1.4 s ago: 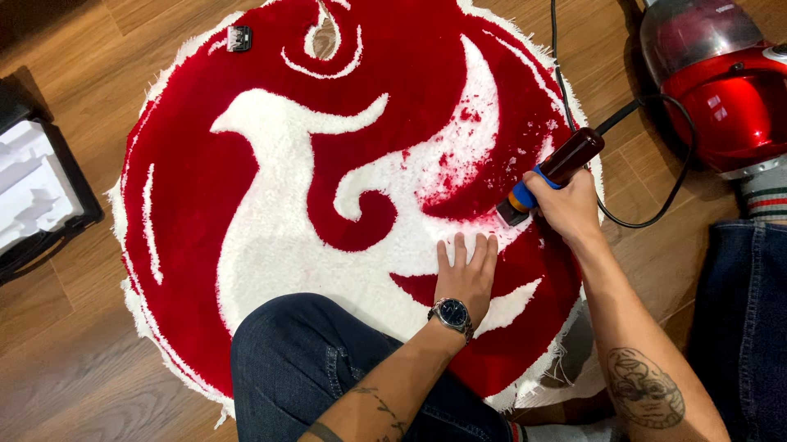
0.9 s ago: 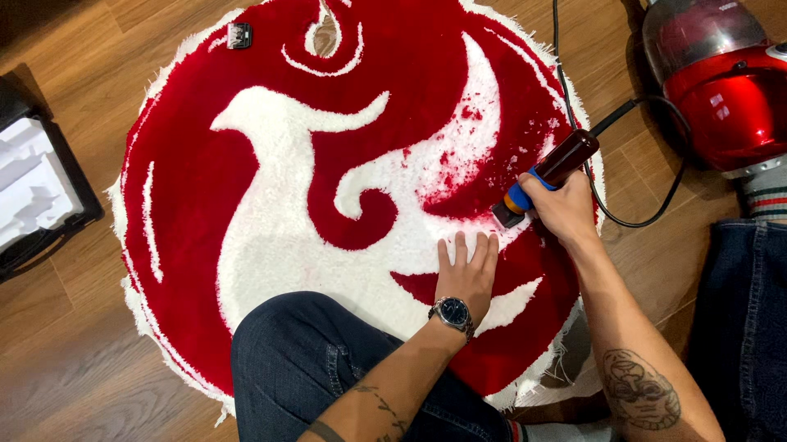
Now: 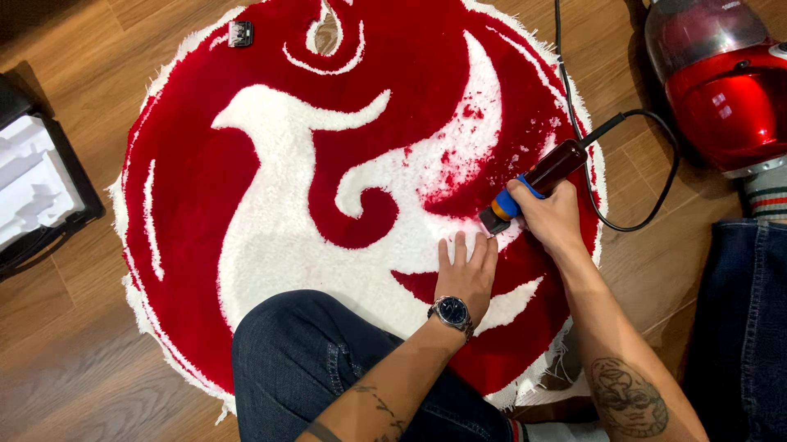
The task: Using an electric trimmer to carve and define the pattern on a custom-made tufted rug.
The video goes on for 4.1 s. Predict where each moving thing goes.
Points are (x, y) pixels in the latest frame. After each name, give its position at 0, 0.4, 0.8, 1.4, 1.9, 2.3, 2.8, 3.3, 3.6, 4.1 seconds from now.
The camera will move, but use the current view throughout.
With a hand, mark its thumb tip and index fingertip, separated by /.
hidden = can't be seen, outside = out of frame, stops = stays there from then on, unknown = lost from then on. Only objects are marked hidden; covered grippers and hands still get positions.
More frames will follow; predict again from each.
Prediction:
maroon electric trimmer with blue grip: (535, 184) (556, 189) (544, 196) (537, 199) (542, 203) (546, 208) (537, 211) (528, 212) (518, 212) (535, 215)
left hand: (482, 273)/(491, 239) (477, 277)/(474, 240) (480, 275)/(469, 236) (479, 277)/(467, 241) (479, 277)/(466, 243) (479, 277)/(466, 244) (480, 277)/(466, 244) (480, 276)/(466, 243) (480, 277)/(466, 244) (494, 256)/(481, 256)
right hand: (508, 183)/(517, 200) (533, 182)/(536, 202) (519, 188)/(522, 210) (513, 190)/(516, 211) (521, 192)/(524, 211) (525, 198)/(528, 217) (516, 202)/(521, 218) (507, 201)/(512, 219) (498, 202)/(502, 221) (545, 207)/(534, 211)

